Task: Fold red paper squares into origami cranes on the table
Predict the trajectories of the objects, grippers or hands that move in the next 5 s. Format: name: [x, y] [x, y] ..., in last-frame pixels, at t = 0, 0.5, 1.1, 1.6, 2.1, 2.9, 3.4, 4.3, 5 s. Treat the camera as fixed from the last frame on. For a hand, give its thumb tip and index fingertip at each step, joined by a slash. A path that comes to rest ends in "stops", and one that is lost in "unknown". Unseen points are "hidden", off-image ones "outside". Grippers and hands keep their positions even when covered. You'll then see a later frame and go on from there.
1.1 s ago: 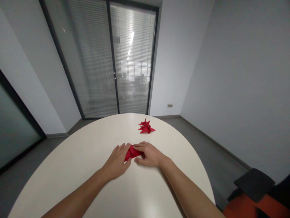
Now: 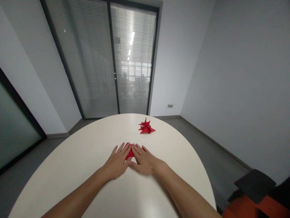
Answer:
left hand: [130, 158]/[131, 147] [128, 158]/[131, 147] [126, 155]/[132, 148] [129, 156]/[130, 146] [131, 162]/[132, 151] [133, 166]/[130, 168] [132, 162]/[135, 149] [128, 157]/[134, 149] [127, 153]/[130, 153]
right hand: [128, 163]/[131, 147] [134, 158]/[134, 146] [131, 162]/[132, 146] [130, 157]/[132, 145] [134, 154]/[135, 144] [136, 153]/[137, 143] [138, 159]/[136, 144] [140, 154]/[136, 151] [138, 154]/[136, 146]

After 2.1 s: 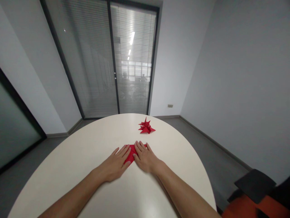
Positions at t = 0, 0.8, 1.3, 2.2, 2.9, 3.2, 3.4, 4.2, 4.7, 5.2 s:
left hand: [131, 162]/[132, 150] [133, 166]/[129, 168] [131, 162]/[135, 149] [127, 157]/[134, 149] [127, 152]/[129, 152] [126, 151]/[128, 151] [126, 152]/[129, 148] [123, 147]/[127, 144] [124, 149]/[128, 146] [130, 160]/[134, 150]
right hand: [133, 154]/[135, 144] [136, 153]/[137, 143] [138, 159]/[135, 144] [140, 154]/[136, 151] [138, 154]/[136, 146] [140, 150]/[136, 145] [139, 149]/[134, 145] [139, 151]/[132, 139] [138, 156]/[130, 151] [135, 155]/[131, 150]

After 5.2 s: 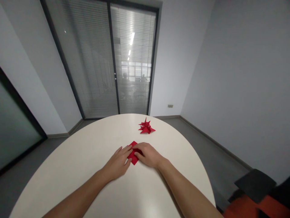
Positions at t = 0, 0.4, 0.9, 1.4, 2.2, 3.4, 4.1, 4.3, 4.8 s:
left hand: [131, 159]/[135, 149] [133, 160]/[136, 149] [133, 159]/[134, 149] [133, 161]/[134, 149] [132, 160]/[134, 150] [130, 157]/[133, 157] [130, 157]/[136, 150] [132, 158]/[138, 154] [133, 158]/[138, 156]
right hand: [136, 154]/[131, 149] [135, 157]/[134, 144] [134, 157]/[136, 143] [135, 159]/[137, 143] [143, 154]/[136, 147] [140, 150]/[139, 153] [141, 149]/[138, 146] [143, 149]/[138, 145] [140, 151]/[137, 149]

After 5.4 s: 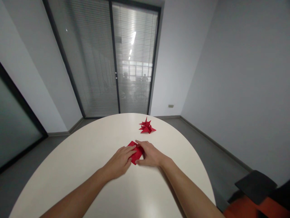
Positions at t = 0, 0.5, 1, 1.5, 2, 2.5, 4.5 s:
left hand: [130, 159]/[138, 152] [131, 158]/[135, 149] [131, 158]/[133, 150] [130, 153]/[132, 153] [128, 153]/[131, 150] [128, 153]/[132, 150] [131, 155]/[133, 148]
right hand: [137, 163]/[135, 142] [137, 160]/[132, 154] [141, 153]/[136, 149] [139, 152]/[137, 154] [139, 150]/[138, 152] [139, 152]/[135, 151] [141, 157]/[144, 159]

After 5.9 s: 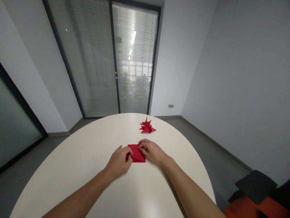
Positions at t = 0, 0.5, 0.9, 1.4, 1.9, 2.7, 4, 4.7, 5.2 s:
left hand: [128, 157]/[132, 157] [128, 151]/[131, 154] [129, 152]/[131, 154] [130, 153]/[130, 154] [129, 149]/[128, 150] [128, 146]/[130, 145] [122, 144]/[125, 143] [127, 142]/[127, 142] [125, 145]/[127, 142]
right hand: [143, 149]/[138, 150] [147, 151]/[138, 149] [145, 149]/[139, 149] [142, 145]/[139, 146] [140, 146]/[138, 138] [139, 148]/[135, 145] [136, 154]/[131, 147] [133, 152]/[135, 147] [137, 163]/[136, 157]

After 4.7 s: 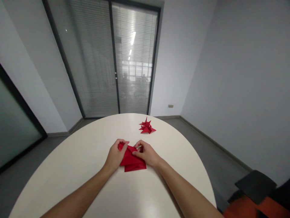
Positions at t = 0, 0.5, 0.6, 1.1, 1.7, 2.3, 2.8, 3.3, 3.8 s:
red folded origami paper: [133, 159] [133, 157] [132, 156] stops
left hand: [127, 143]/[127, 143] [125, 146]/[127, 143] [124, 146]/[127, 143] [128, 144]/[125, 138] [122, 148]/[126, 142] [121, 155]/[131, 157] [126, 154]/[130, 155] [126, 151]/[129, 150] [126, 152]/[128, 152]
right hand: [133, 153]/[135, 148] [136, 164]/[135, 158] [137, 162]/[135, 157] [139, 156]/[131, 155] [140, 157]/[132, 158] [135, 164]/[131, 159] [141, 154]/[136, 156] [142, 152]/[137, 153] [142, 151]/[139, 153]

